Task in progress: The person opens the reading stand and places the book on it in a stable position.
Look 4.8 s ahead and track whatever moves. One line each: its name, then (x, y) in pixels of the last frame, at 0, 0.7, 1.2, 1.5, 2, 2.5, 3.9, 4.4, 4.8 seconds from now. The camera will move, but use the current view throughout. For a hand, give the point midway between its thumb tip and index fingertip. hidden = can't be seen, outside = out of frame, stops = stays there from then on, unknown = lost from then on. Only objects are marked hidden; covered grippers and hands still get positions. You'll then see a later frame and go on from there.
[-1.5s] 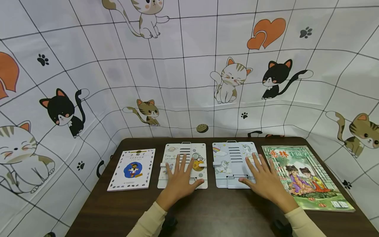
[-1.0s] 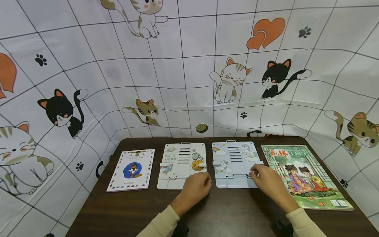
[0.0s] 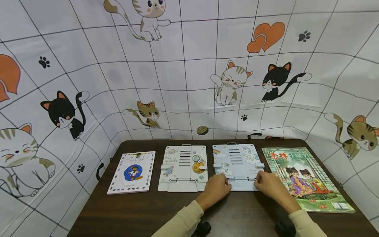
light blue unicorn reading stand: (237, 167) (237, 167) (237, 167) (237, 167) (238, 167) (238, 167) (241, 158) stops
left hand: (225, 184) (225, 183) (226, 184) (227, 184) (226, 179) (214, 160) (217, 151) (217, 149) (215, 147)
right hand: (253, 182) (254, 183) (254, 184) (255, 184) (255, 179) (259, 159) (261, 151) (263, 152) (262, 154)

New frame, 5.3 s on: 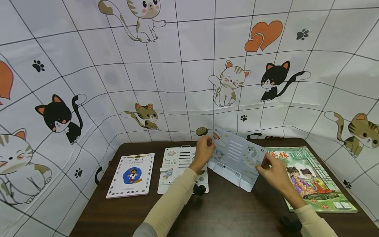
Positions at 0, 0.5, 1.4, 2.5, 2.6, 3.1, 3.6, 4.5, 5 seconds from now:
light blue unicorn reading stand: (235, 159) (229, 160) (222, 159) (228, 160) (227, 160) (229, 159) (231, 159) (234, 156) (235, 156)
left hand: (212, 142) (212, 137) (215, 137) (227, 158) (227, 158) (226, 160) (226, 160) (213, 146) (210, 138)
right hand: (255, 164) (241, 173) (223, 172) (235, 144) (235, 136) (226, 122) (230, 123) (254, 129) (259, 134)

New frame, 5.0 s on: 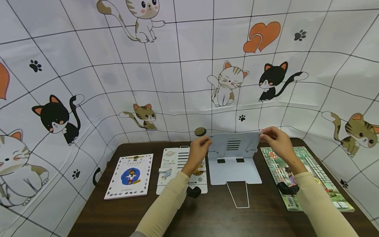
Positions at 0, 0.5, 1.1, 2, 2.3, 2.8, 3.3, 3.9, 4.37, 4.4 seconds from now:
left hand: (209, 139) (209, 138) (209, 138) (209, 139) (209, 140) (210, 140) (209, 142) (211, 148) stops
right hand: (258, 134) (245, 160) (236, 207) (239, 187) (237, 172) (239, 169) stops

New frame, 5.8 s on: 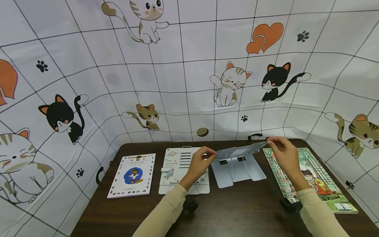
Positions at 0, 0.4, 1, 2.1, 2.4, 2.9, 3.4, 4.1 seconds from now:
left hand: (214, 155) (224, 163) (242, 176) (228, 146) (226, 140) (229, 137) (232, 135) (227, 135)
right hand: (265, 141) (262, 133) (245, 127) (256, 145) (260, 158) (253, 175) (248, 177) (258, 171)

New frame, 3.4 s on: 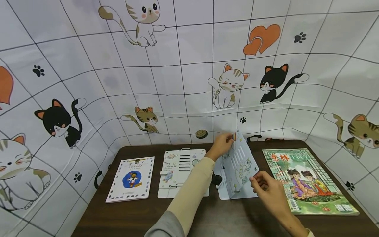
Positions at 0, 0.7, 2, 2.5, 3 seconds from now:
light blue unicorn reading stand: (239, 167) (240, 165) (234, 152) stops
left hand: (231, 137) (226, 137) (210, 144) stops
right hand: (248, 179) (257, 173) (256, 139) stops

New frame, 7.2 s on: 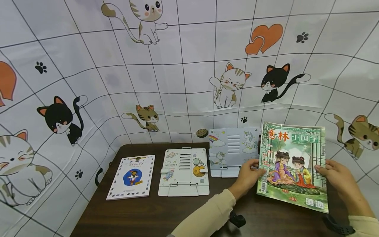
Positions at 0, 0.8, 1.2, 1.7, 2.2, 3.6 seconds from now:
green illustrated magazine: (293, 166) (279, 150) (270, 139) (255, 131) (247, 122) (237, 127)
left hand: (261, 165) (248, 152) (239, 143) (224, 136) (216, 131) (211, 136)
right hand: (320, 160) (301, 150) (293, 140) (279, 133) (269, 127) (256, 129)

